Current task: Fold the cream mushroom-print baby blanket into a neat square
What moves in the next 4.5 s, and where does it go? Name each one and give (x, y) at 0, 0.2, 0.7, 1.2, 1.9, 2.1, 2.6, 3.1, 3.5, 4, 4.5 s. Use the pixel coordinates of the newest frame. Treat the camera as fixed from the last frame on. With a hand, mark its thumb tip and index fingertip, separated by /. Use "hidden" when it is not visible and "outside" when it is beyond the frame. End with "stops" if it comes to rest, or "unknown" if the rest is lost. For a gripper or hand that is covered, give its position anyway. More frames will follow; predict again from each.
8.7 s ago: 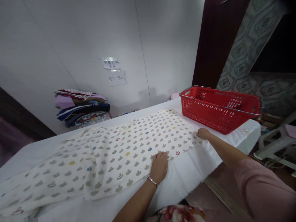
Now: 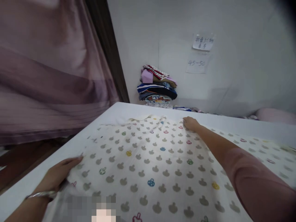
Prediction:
cream mushroom-print baby blanket: (194, 170) (190, 168) (186, 161) (187, 161) (194, 170) (202, 174) (222, 176) (223, 183) (232, 197) (233, 198) (233, 202)
left hand: (81, 158)/(79, 159) (83, 159)/(81, 160) (94, 141)/(90, 143) (132, 123)/(129, 120) (148, 168)/(150, 166) (152, 176)/(153, 166) (159, 162)/(158, 161) (158, 157)/(158, 156) (173, 187)/(173, 182) (168, 194)/(169, 188) (167, 202)/(172, 190)
right hand: (184, 122)/(182, 119) (179, 122)/(178, 119) (178, 122)/(177, 119) (178, 122)/(177, 119) (178, 123)/(176, 121) (182, 127)/(180, 123) (175, 163)/(177, 160) (167, 172)/(169, 173) (167, 191)/(170, 187) (168, 200)/(170, 192) (174, 200)/(173, 194)

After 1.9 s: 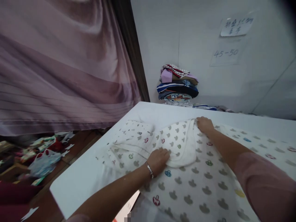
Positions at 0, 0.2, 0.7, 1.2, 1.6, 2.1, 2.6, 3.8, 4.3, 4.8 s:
cream mushroom-print baby blanket: (215, 173) (225, 178) (253, 185) (252, 191) (262, 208) (262, 209) (262, 212) (222, 166) (225, 174) (221, 167)
left hand: (167, 160)/(169, 159) (170, 168)/(171, 160) (176, 157)/(176, 156) (176, 152)/(176, 151) (189, 180)/(190, 176) (184, 184)/(186, 181) (183, 192)/(188, 182) (150, 103)/(151, 103) (152, 107)/(151, 106) (163, 114)/(160, 110)
right hand: (199, 122)/(197, 119) (203, 126)/(201, 122) (193, 160)/(195, 158) (184, 166)/(187, 168) (184, 182)/(187, 179) (184, 190)/(186, 184) (190, 190)/(189, 186) (242, 207)/(237, 185) unknown

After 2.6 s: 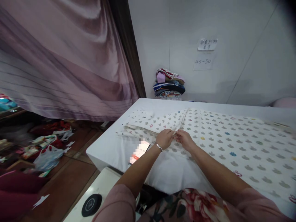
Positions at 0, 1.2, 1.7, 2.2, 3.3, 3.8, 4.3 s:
cream mushroom-print baby blanket: (203, 133) (195, 128) (200, 138) (195, 130) (196, 134) (195, 133) (192, 132)
left hand: (172, 137)/(175, 133) (149, 97)/(150, 97) (150, 100)/(150, 100) (159, 105)/(157, 102) (165, 109)/(161, 106) (165, 108)/(161, 106) (179, 132)/(178, 126)
right hand: (175, 132)/(175, 132) (204, 147)/(202, 137) unknown

